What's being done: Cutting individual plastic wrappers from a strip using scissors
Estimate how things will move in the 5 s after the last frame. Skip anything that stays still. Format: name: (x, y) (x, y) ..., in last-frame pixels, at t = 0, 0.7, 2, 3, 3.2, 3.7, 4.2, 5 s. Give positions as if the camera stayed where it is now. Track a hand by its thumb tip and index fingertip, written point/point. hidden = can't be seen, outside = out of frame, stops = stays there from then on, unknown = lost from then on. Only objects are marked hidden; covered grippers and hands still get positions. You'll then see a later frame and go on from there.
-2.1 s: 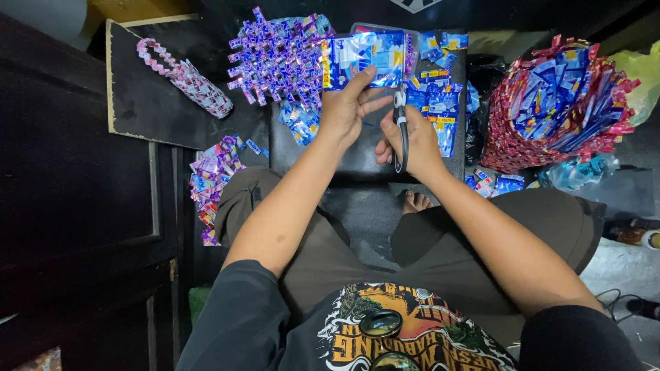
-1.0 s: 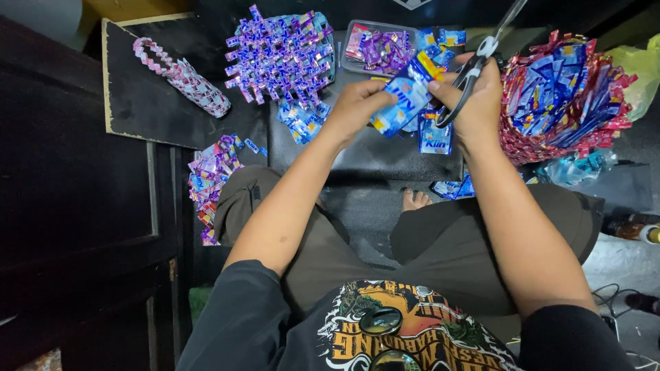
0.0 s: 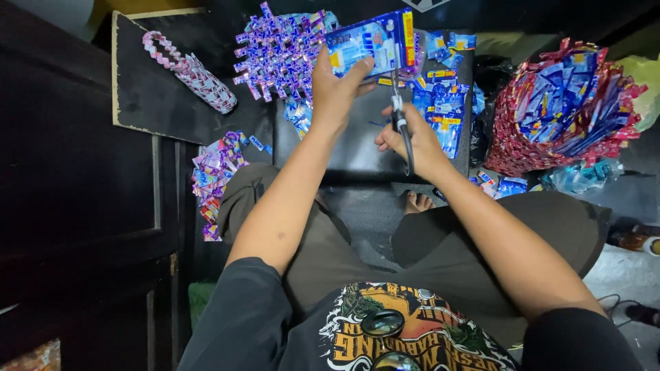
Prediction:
black and white scissors: (397, 103) (399, 102) (405, 100) (474, 55) (479, 57) (407, 99) (392, 106) (390, 107)
blue Klin detergent wrapper: (369, 44) (377, 51) (382, 63) (403, 100) (409, 93) (363, 53) stops
left hand: (368, 60)/(328, 42) (376, 66)/(362, 50) (387, 74)/(373, 56) (403, 111)/(403, 93) (409, 95)/(405, 77) (377, 69)/(370, 58) (373, 66)/(361, 55) (372, 67)/(361, 56)
right hand: (384, 128)/(385, 116) (387, 125)/(387, 117) (390, 120)/(391, 119) (428, 89)/(449, 72) (430, 95)/(452, 73) (389, 123)/(393, 110) (383, 133)/(380, 125) (380, 132)/(380, 127)

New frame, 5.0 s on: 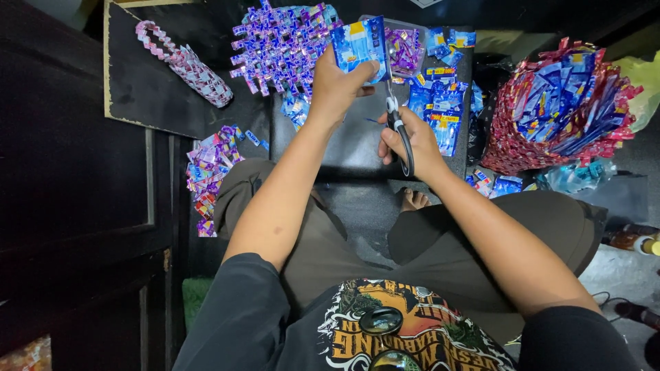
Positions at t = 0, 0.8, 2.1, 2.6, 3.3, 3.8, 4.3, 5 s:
black and white scissors: (392, 104) (391, 105) (399, 101) (408, 95) (437, 80) (442, 71) (455, 64) (454, 65)
blue Klin detergent wrapper: (360, 49) (360, 51) (374, 66) (384, 61) (384, 70) (385, 63) (402, 94) (391, 71)
left hand: (375, 63)/(363, 51) (376, 63)/(364, 52) (387, 80)/(381, 65) (390, 79)/(387, 75) (399, 78)/(398, 81) (398, 78)/(394, 71) (395, 77)/(397, 76) (398, 80)/(395, 63)
right hand: (381, 130)/(381, 125) (379, 130)/(381, 128) (385, 122)/(385, 123) (391, 112)/(394, 118) (415, 90)/(419, 100) (418, 90)/(419, 90) (415, 106)/(435, 80) (422, 94)/(432, 83)

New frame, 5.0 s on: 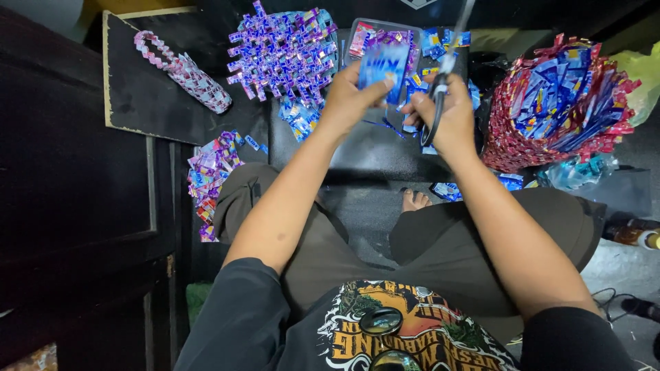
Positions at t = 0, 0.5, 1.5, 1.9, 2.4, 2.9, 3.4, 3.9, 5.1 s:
black and white scissors: (447, 65) (387, 105) (386, 105) (386, 105) (386, 105) (386, 105) (390, 103) (396, 101) (469, 53)
blue Klin detergent wrapper: (384, 72) (354, 47) (357, 51) (359, 52) (358, 51) (360, 54) (366, 59) (375, 68) (367, 88)
left hand: (391, 82)/(388, 65) (365, 59)/(357, 48) (367, 61)/(361, 52) (368, 63)/(362, 50) (368, 62)/(361, 48) (370, 64)/(362, 46) (377, 69)/(371, 53) (384, 76)/(377, 57) (359, 96)/(361, 88)
right hand: (415, 94)/(425, 83) (376, 131)/(376, 122) (376, 129)/(377, 125) (375, 130)/(377, 127) (373, 130)/(376, 128) (374, 128)/(377, 128) (376, 125)/(379, 124) (380, 120)/(381, 122) (443, 67)/(440, 72)

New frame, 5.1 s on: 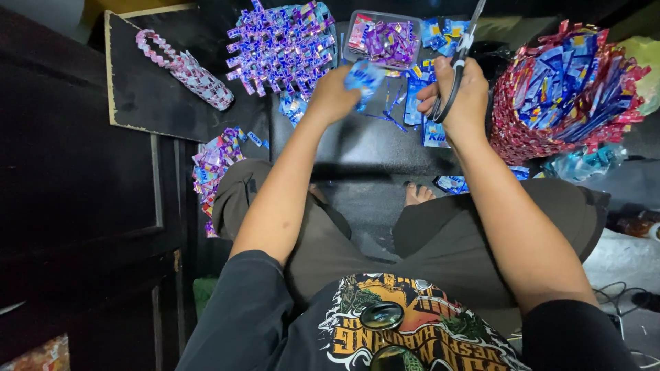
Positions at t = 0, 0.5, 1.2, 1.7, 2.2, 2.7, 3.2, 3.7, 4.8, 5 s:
black and white scissors: (465, 43) (450, 52) (467, 45) (453, 47) (417, 84) (376, 102) (381, 99) (380, 99) (382, 99) (386, 96)
blue Klin detergent wrapper: (364, 81) (317, 117) (317, 132) (320, 127) (352, 70) (364, 45) (372, 53) (372, 54) (376, 59) (379, 62)
thin blue wrapper trimmings: (390, 116) (390, 116) (395, 101) (390, 105) stops
left hand: (357, 90)/(360, 82) (318, 125)/(295, 100) (392, 134)/(404, 107) (315, 138)/(298, 113) (355, 77)/(352, 68) (362, 57)/(354, 50) (368, 64)/(362, 65) (368, 65)/(358, 67) (373, 70)/(364, 70) (378, 72)/(370, 73)
right hand: (439, 58)/(437, 63) (422, 74)/(430, 72) (438, 70)/(446, 66) (424, 74)/(435, 69) (399, 106)/(402, 99) (368, 124)/(366, 119) (369, 123)/(371, 116) (368, 123)/(371, 117) (370, 121)/(373, 120) (372, 115)/(375, 117)

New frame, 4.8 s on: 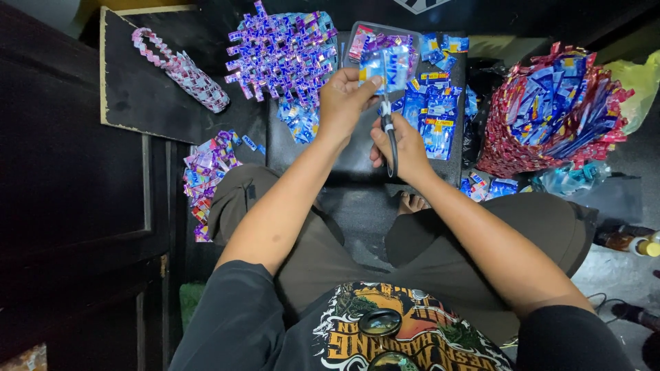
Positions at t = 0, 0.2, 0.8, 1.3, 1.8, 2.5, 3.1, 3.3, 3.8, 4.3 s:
black and white scissors: (386, 108) (390, 105) (385, 108) (398, 99) (477, 51) (467, 104) (492, 60) (469, 56) (421, 111) (495, 54)
blue Klin detergent wrapper: (385, 69) (387, 73) (382, 77) (351, 85) (310, 117) (307, 128) stops
blue Klin detergent wrapper: (437, 138) (437, 138) (437, 138) (437, 138) (437, 138) (441, 139) (439, 105) (410, 109) (394, 90) (396, 87)
left hand: (378, 79)/(368, 78) (382, 81)/(374, 82) (381, 82)/(370, 82) (355, 98)/(342, 81) (315, 121)/(298, 112) (383, 174)/(373, 171) (405, 127)/(401, 117) (418, 118)/(417, 108) (391, 100)/(385, 85) (380, 84)/(383, 76)
right hand: (373, 129)/(375, 128) (376, 124)/(377, 125) (372, 130)/(374, 129) (378, 126)/(385, 116) (441, 80)/(470, 72) (462, 126)/(483, 112) (460, 93)/(474, 78) (430, 99)/(448, 74) (404, 120)/(424, 105) (445, 79)/(466, 66)

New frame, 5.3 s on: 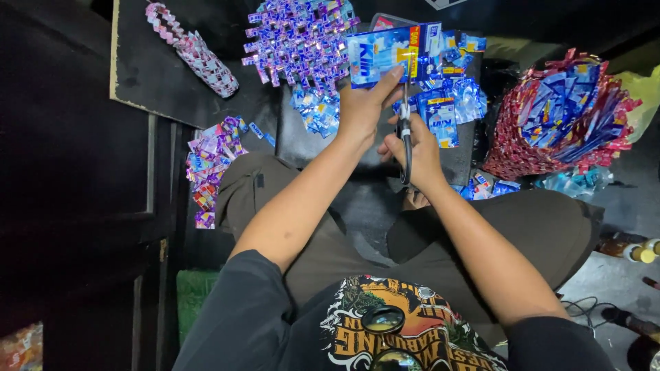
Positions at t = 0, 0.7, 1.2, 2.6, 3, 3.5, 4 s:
black and white scissors: (405, 113) (410, 111) (409, 111) (417, 105) (415, 109) (460, 85) (410, 110)
blue Klin detergent wrapper: (388, 56) (395, 57) (394, 57) (400, 71) (397, 76) (407, 63) (378, 37)
left hand: (400, 71)/(397, 66) (403, 72)/(403, 73) (403, 72)/(400, 71) (413, 83)/(400, 88) (413, 90)/(401, 96) (414, 82)/(408, 90) (396, 60)/(394, 60)
right hand: (386, 135)/(391, 124) (393, 133)/(394, 127) (394, 132)/(394, 127) (403, 120)/(402, 123) (399, 121)/(400, 130) (432, 99)/(435, 100) (398, 135)/(393, 123)

